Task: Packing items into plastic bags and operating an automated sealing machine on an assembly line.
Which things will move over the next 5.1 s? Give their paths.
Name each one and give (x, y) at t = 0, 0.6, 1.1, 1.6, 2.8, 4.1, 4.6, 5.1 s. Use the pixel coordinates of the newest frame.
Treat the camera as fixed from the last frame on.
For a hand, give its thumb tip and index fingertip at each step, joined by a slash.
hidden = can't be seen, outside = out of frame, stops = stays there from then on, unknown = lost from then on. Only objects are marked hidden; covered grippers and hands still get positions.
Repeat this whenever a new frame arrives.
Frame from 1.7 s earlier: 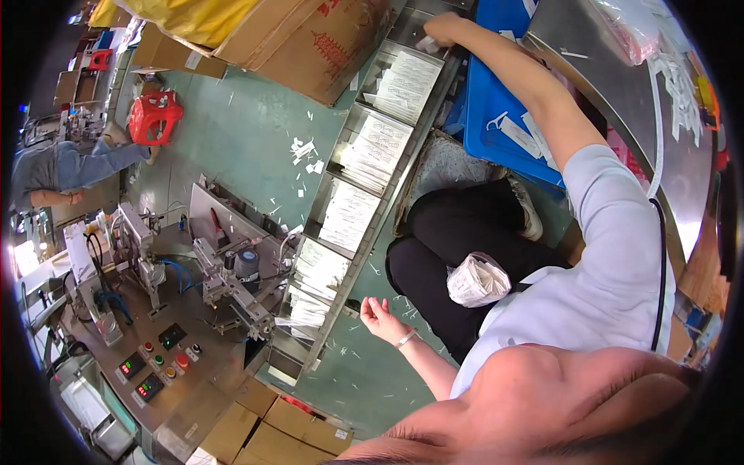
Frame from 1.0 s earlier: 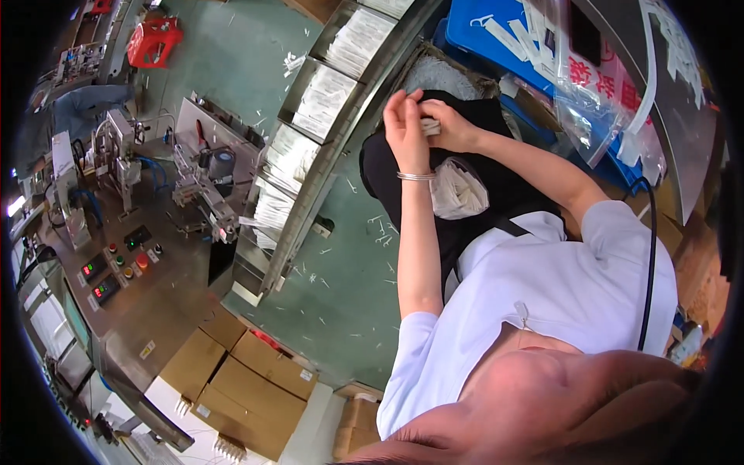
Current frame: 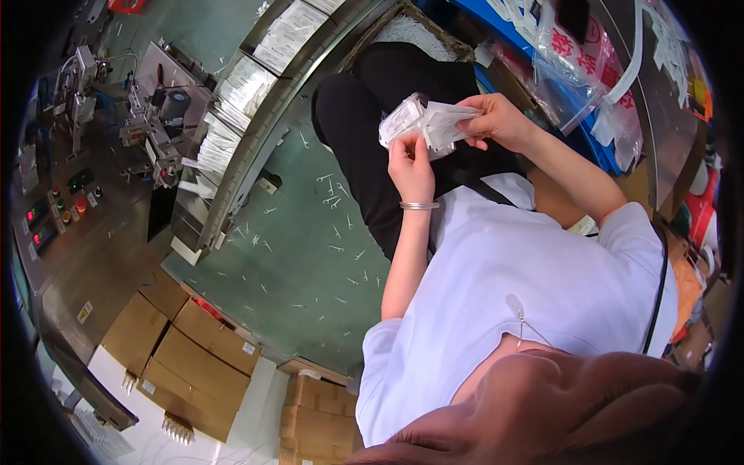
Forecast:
small bunch of white wrapped packets: (448, 121) (435, 130) hidden hidden hidden hidden hidden hidden
clear zip bag filled with white packets: (409, 124) (412, 125) (422, 131) (421, 121) (389, 119) (400, 93) stops
left hand: (423, 136)/(417, 138) (417, 143)/(418, 147) (431, 147)/(405, 135) (440, 133)/(408, 110) (404, 137)/(402, 134) (369, 70)/(368, 69) (374, 68)/(376, 67) (380, 108)/(387, 110)
right hand: (464, 125)/(453, 116) (451, 130)/(444, 127) (448, 130)/(447, 116) (436, 131)/(439, 128) (417, 147)/(412, 141) (424, 115)/(424, 108) (432, 117)/(431, 115) (430, 114)/(428, 104)

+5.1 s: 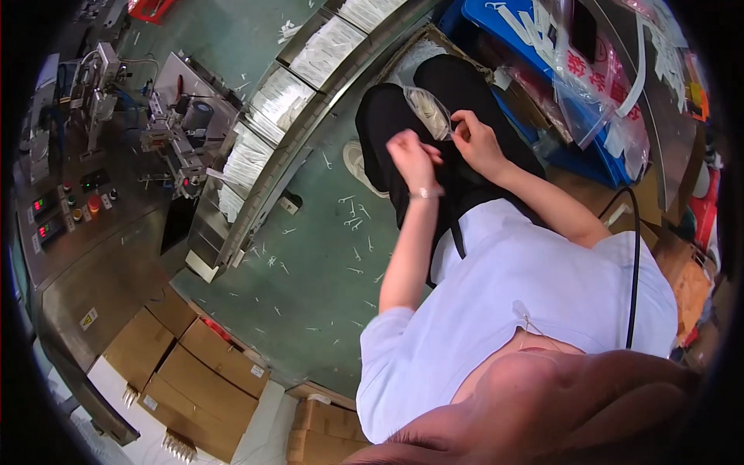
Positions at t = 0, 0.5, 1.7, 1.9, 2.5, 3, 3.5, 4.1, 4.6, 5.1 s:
clear zip bag filled with white packets: (428, 113) (428, 114) (443, 116) (444, 119) (451, 130) (503, 129) (628, 229) (613, 206) hidden hidden
left hand: (410, 128)/(416, 131) (457, 139)/(466, 126) (475, 138)/(482, 145) (474, 140)/(481, 146) (501, 148)/(508, 159) (487, 110)/(468, 94) (624, 207)/(621, 187) (396, 95)/(385, 87) (427, 119)/(419, 101) (421, 107)/(416, 96)
right hand: (458, 135)/(456, 125) (454, 133)/(459, 134) (454, 111)/(456, 108) (444, 102)/(447, 99) (476, 115)/(478, 106) (520, 126)/(529, 95) (619, 232)/(628, 235) (609, 214)/(611, 218) (631, 270)/(622, 277) (445, 90)/(443, 94)

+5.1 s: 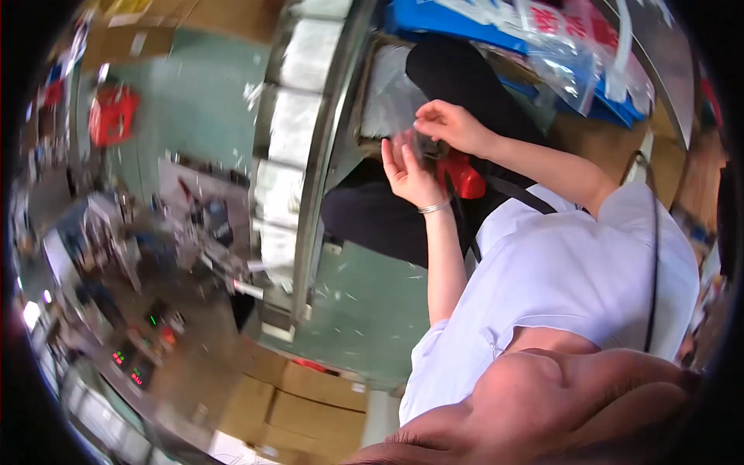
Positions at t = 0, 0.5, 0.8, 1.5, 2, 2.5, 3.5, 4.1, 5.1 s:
clear plastic zip bag: (409, 126) (413, 164) (397, 137) (401, 144) (403, 147) (414, 153) (381, 164) stops
bundle of white wrapped packets: hidden (322, 2) (322, 2) (322, 2) (322, 2) (330, 4) (393, 68) (437, 132) (439, 137)
left hand: (406, 146)/(397, 135) (407, 161)/(408, 165) (415, 144)/(414, 150) (389, 165)/(399, 170) (397, 175)/(404, 183) (403, 171)/(409, 177) (348, 78)/(361, 67) (396, 141)/(408, 110) (418, 141)/(408, 115)
right hand: (421, 122)/(422, 122) (397, 153)/(395, 149) (409, 140)/(411, 144) (419, 129)/(421, 124) (425, 147)/(416, 145) (325, 21)/outside (405, 87)/(386, 45) (442, 157)/(422, 110) (440, 156)/(423, 117)

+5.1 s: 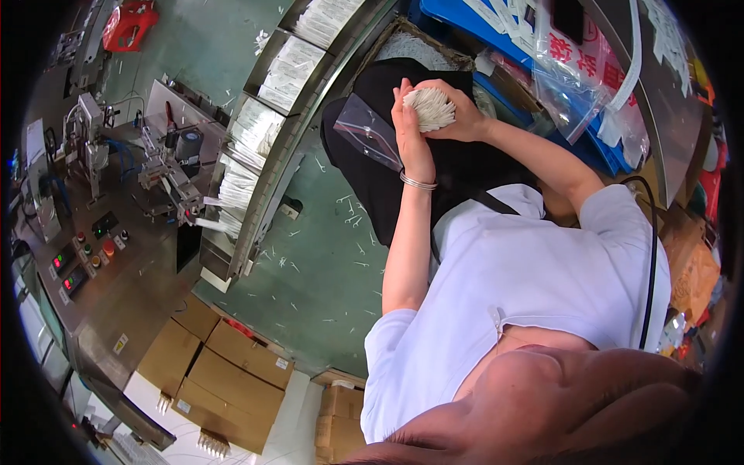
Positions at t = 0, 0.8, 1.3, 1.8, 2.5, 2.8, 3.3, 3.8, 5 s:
clear plastic zip bag: (366, 131) (387, 99) (352, 106) (383, 111) (369, 105) (389, 122) (403, 135) stops
bundle of white wrapped packets: (429, 108) (411, 119) (412, 120) (412, 122) (421, 132) (424, 136) stops
left hand: (408, 107)/(407, 84) (411, 118)/(408, 117) (374, 120)/(372, 131) (439, 88)/(421, 82) (441, 142)/(425, 103) (435, 157)/(406, 116) (399, 105)/(342, 81) outside outside
right hand: (424, 131)/(420, 88) (424, 112)/(408, 97) (387, 119)/(394, 111) (402, 123)/(393, 109) (392, 129)/(405, 114) (396, 46)/(408, 32) outside outside outside

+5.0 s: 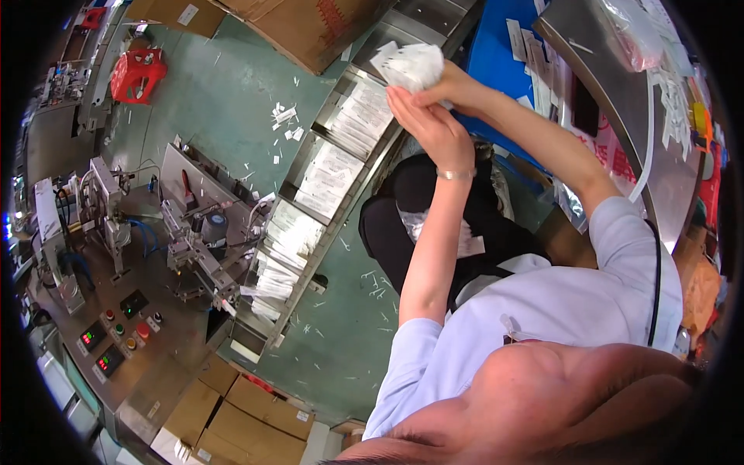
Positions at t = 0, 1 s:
bundle of white wrapped packets: (410, 66) (455, 203)
left hand: (431, 101)/(400, 88) (437, 179)/(415, 160)
right hand: (413, 98)/(398, 77) (439, 223)/(432, 170)

